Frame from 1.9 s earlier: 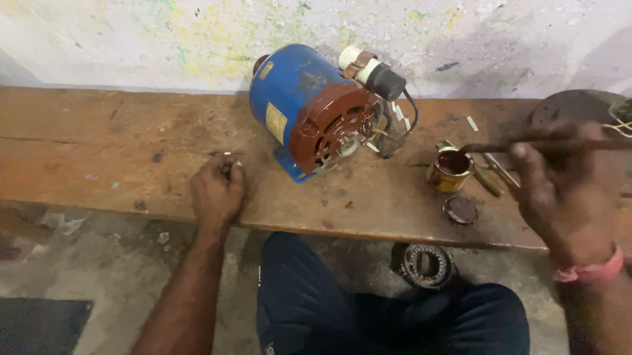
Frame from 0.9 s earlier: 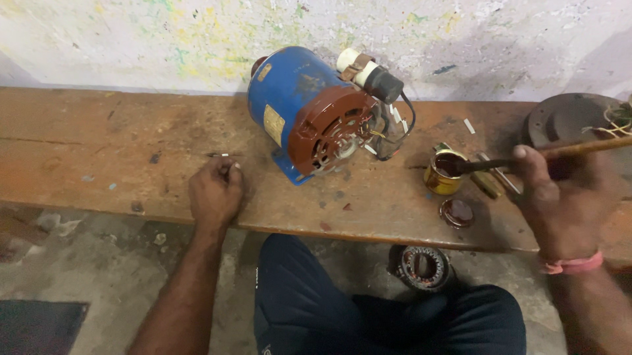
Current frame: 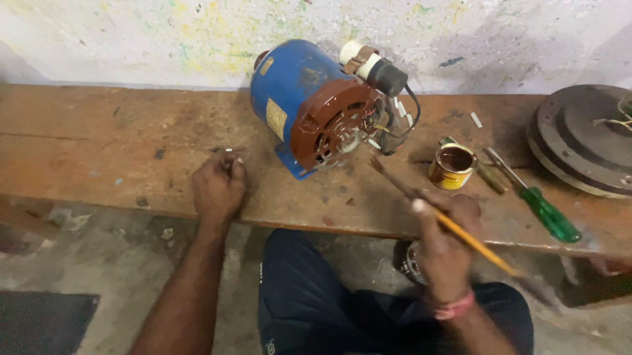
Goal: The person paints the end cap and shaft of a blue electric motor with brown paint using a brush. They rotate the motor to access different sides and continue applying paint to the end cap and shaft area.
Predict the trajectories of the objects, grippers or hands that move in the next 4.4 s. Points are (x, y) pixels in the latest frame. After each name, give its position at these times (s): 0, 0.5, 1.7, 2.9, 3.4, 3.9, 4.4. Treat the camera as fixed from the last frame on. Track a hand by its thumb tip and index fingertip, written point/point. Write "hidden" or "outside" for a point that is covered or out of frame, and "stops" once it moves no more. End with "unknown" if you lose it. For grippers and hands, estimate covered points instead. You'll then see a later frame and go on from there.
yellow-handled paintbrush: (452, 226) (424, 244) (414, 233) (373, 248) (370, 247) (410, 237) (433, 221)
right hand: (423, 207)/(424, 198) (391, 208)/(388, 192) (387, 207)/(383, 188) (349, 219)/(356, 203) (344, 213)/(351, 207) (380, 205)/(381, 192) (391, 198)/(387, 182)

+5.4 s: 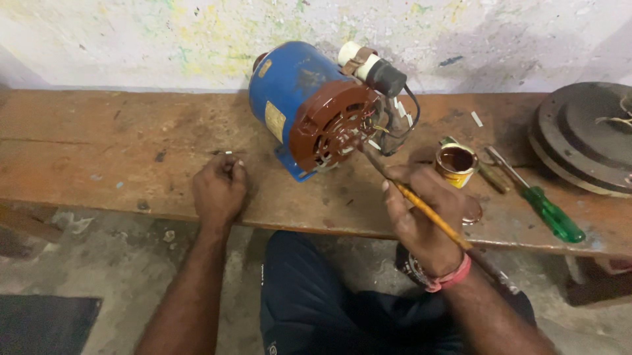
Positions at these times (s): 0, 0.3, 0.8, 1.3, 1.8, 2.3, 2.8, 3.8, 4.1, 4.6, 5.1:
yellow-handled paintbrush: (431, 213) (434, 209) (456, 185) (472, 189) (460, 177) (512, 231) (554, 151) (573, 142) (571, 156) (593, 183) (448, 223)
right hand: (389, 187)/(388, 174) (390, 175)/(396, 165) (402, 169)/(402, 162) (409, 163)/(403, 162) (394, 161)/(396, 161) (449, 188)/(449, 183) (488, 171)/(497, 154) (529, 156)/(545, 142) (535, 160)/(556, 154) (567, 172)/(564, 174) (401, 180)/(402, 178)

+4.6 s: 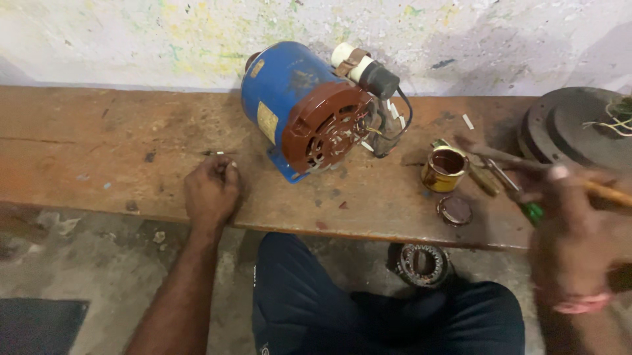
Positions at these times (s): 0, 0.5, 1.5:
yellow-handled paintbrush: (583, 183) (444, 223) (447, 210)
right hand: (558, 173)/(555, 175) (398, 180)/(399, 178) (395, 179)/(405, 190)

